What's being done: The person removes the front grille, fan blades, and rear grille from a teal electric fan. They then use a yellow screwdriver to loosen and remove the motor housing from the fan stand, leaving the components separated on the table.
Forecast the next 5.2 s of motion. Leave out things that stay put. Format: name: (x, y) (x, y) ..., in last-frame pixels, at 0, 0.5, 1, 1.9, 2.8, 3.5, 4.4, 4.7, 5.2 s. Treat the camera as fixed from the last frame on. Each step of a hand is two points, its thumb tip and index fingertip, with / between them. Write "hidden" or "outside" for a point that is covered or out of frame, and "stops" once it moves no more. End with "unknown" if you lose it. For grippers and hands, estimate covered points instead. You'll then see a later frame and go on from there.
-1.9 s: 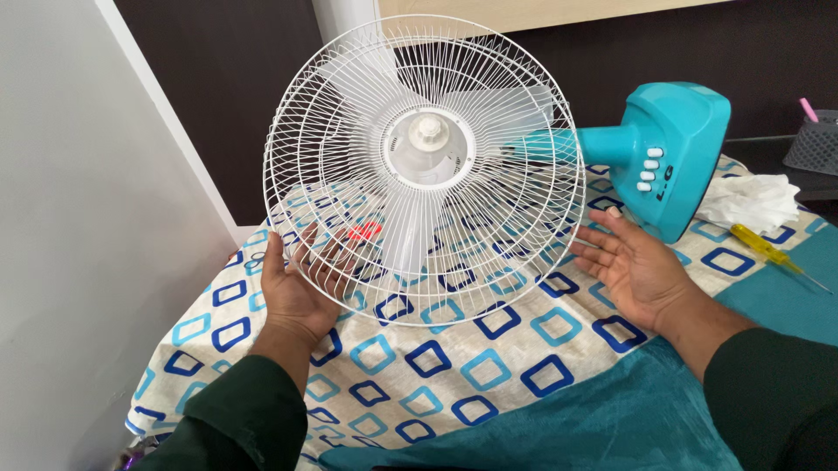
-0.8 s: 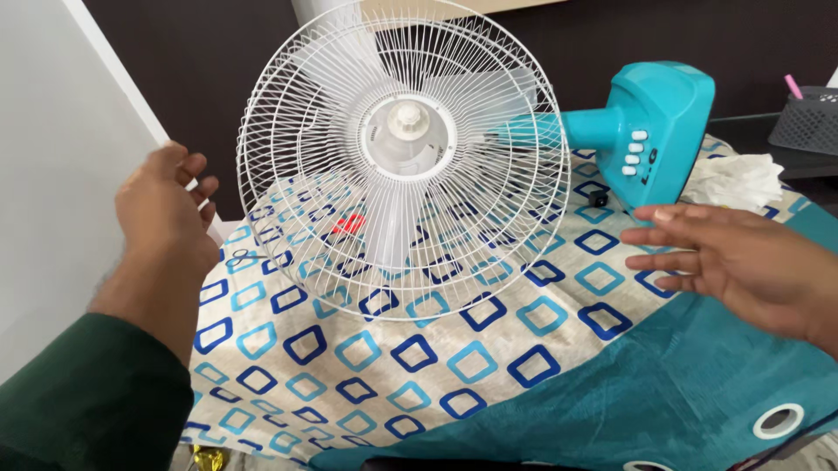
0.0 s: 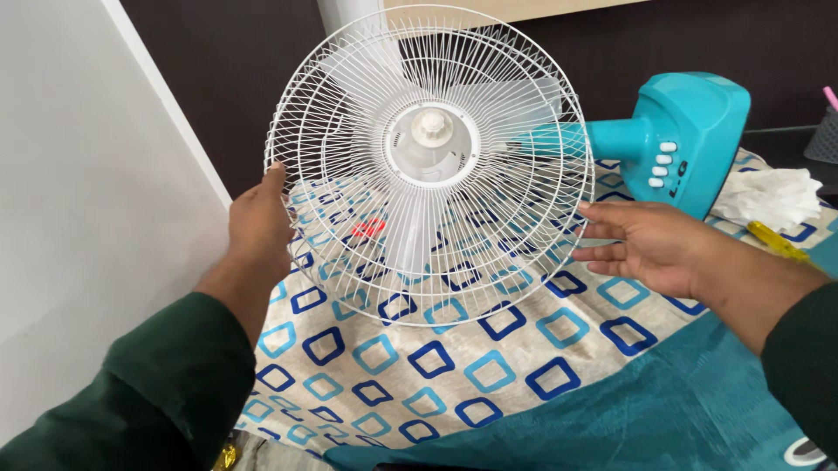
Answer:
white wire front grille: (431, 150) (430, 129) (430, 119) (1, 90) (182, 233) (236, 226) (274, 232) (264, 224) (264, 224)
left hand: (276, 166)/(295, 185) (277, 141)/(292, 167) (271, 137)/(274, 159) outside (249, 289)/(222, 293) (300, 279)/(275, 282) (340, 285)/(307, 278) (314, 261)/(282, 234) (456, 190)/(405, 137)
right hand: (582, 205)/(579, 215) (570, 185)/(580, 179) (570, 169)/(579, 163) (490, 145)/(495, 137) (532, 212)/(524, 213) (573, 234)/(571, 197) (602, 222)/(597, 220) (617, 202)/(631, 193) (487, 152)/(506, 120)

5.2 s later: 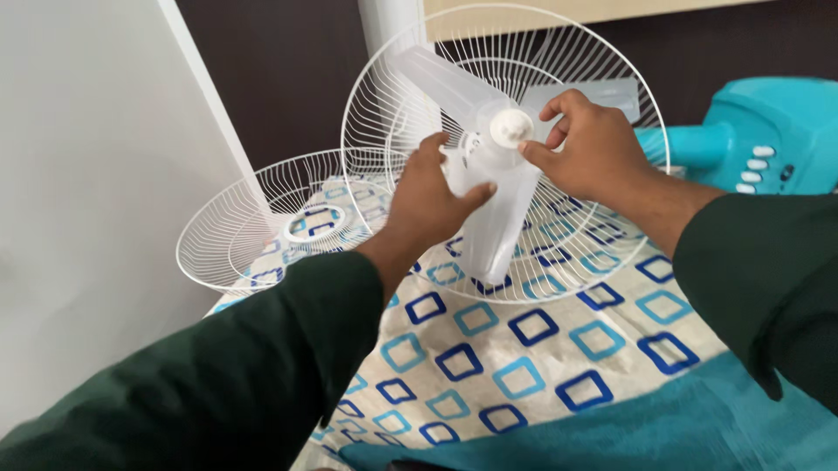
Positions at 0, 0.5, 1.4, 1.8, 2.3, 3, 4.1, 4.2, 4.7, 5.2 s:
left hand: (492, 187)/(443, 131) (493, 147)/(488, 138) (490, 147)/(491, 141) (490, 150)/(489, 143) (503, 176)/(493, 145) (487, 172)/(490, 147) (494, 181)/(495, 154) (492, 180)/(495, 153) (501, 181)/(498, 154) (465, 168)/(471, 124)
right hand: (526, 151)/(547, 119) (504, 125)/(528, 109) (504, 133)/(534, 113) (502, 133)/(533, 121) (501, 127)/(542, 130) (510, 128)/(536, 111) (509, 106)/(544, 137) (509, 110)/(539, 139) (515, 123)/(561, 151) (520, 130)/(538, 116)

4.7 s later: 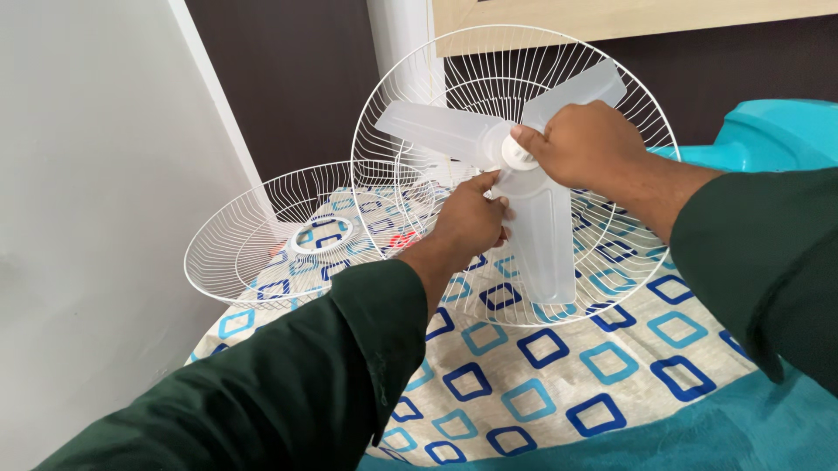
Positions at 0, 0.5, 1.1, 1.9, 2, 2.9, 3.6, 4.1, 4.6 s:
white round blade cap: (521, 150) (523, 146) (524, 144) (519, 142) (520, 141) (540, 290) (535, 303) (522, 277) (313, 241)
left hand: (508, 199)/(505, 172) (473, 186)/(479, 143) (473, 194)/(477, 144) (471, 195)/(474, 145) (470, 195)/(473, 145) (466, 204)/(469, 141) (495, 263)/(485, 202) (513, 283)/(515, 250) (324, 242)/(308, 238)
right hand: (523, 143)/(568, 170) (528, 149)/(546, 136) (529, 150)/(552, 119) (515, 155)/(536, 119) (519, 158)/(512, 116) (532, 174)/(553, 150) (530, 332)/(523, 300) (517, 294)/(517, 274) (490, 314)/(502, 306)

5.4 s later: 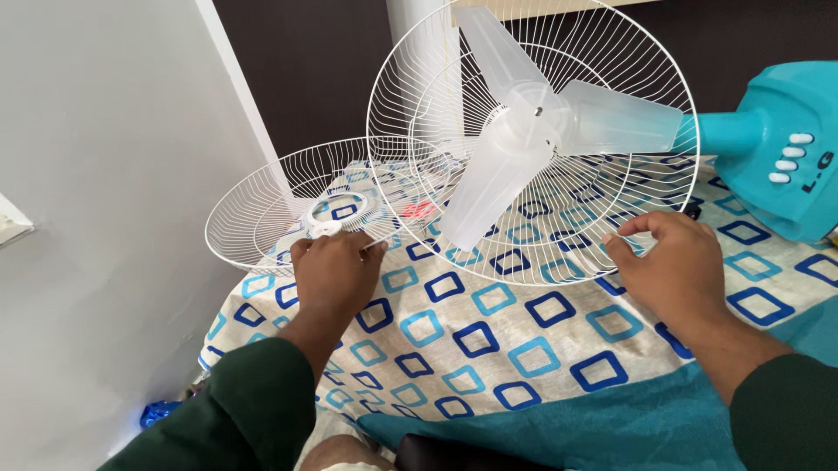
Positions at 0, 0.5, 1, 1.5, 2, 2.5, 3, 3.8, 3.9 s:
translucent three-blade fan rotor: (532, 122) (532, 122) (538, 111) (546, 101) (429, 16) (291, 179) (352, 219) (361, 202) (361, 202)
teal fan body with rear grille: (711, 133) (711, 133) (711, 133) (711, 133) (711, 133) (711, 133) (711, 133) (722, 135) (731, 134)
left hand: (382, 247)/(372, 257) (405, 200)/(396, 186) (551, 104)/(517, 122) (557, 97)/(543, 109) outside/(407, 6) (267, 163)/(245, 181) (349, 192)/(337, 208) (403, 140)/(361, 140) (401, 146)/(363, 149)
right hand: (608, 245)/(626, 242) (605, 221)/(621, 219) (565, 279)/(564, 254) (568, 282)/(568, 257) (569, 280)/(568, 255) (577, 281)/(571, 258) (578, 281)/(579, 263) (810, 138)/outside (811, 141)/outside

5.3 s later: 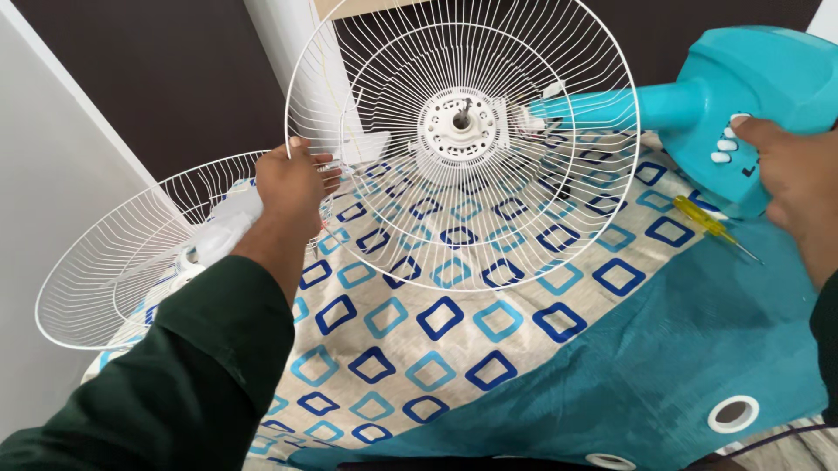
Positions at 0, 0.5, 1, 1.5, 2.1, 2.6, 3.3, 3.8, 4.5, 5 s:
yellow screwdriver: (712, 225) (712, 225) (697, 218) (657, 183) (677, 225) hidden hidden hidden hidden hidden
left hand: (297, 141)/(312, 145) (308, 148)/(313, 147) (330, 181)/(295, 166) (360, 206)/(324, 173) (397, 233)/(389, 213) (335, 175)/(279, 142) (307, 152)/(320, 156) (310, 153)/(319, 153) stops
right hand: (736, 119)/(783, 111) (743, 153)/(785, 131) (704, 235)/(725, 228) (678, 213)/(691, 209) (701, 237)/(729, 234) (565, 158)/(584, 140) (444, 135)/(478, 110) (450, 136)/(478, 106) (439, 137)/(474, 111) (447, 137)/(473, 109)

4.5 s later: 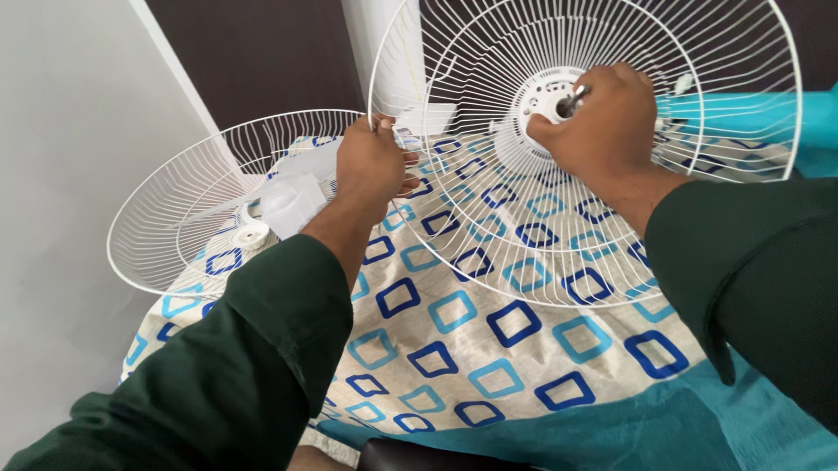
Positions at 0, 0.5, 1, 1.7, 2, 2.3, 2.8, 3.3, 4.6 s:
left hand: (385, 120)/(392, 121) (388, 120)/(396, 122) (391, 127)/(398, 128) (393, 129)/(398, 130) (395, 132)/(401, 130) (395, 130)/(402, 130) (395, 133)/(403, 133) stops
right hand: (535, 122)/(582, 96) (543, 123)/(581, 95) (548, 141)/(566, 97) (538, 123)/(589, 112) (537, 126)/(578, 108) (570, 146)/(551, 108) (539, 130)/(589, 117) (558, 149)/(559, 107) (562, 145)/(561, 99)

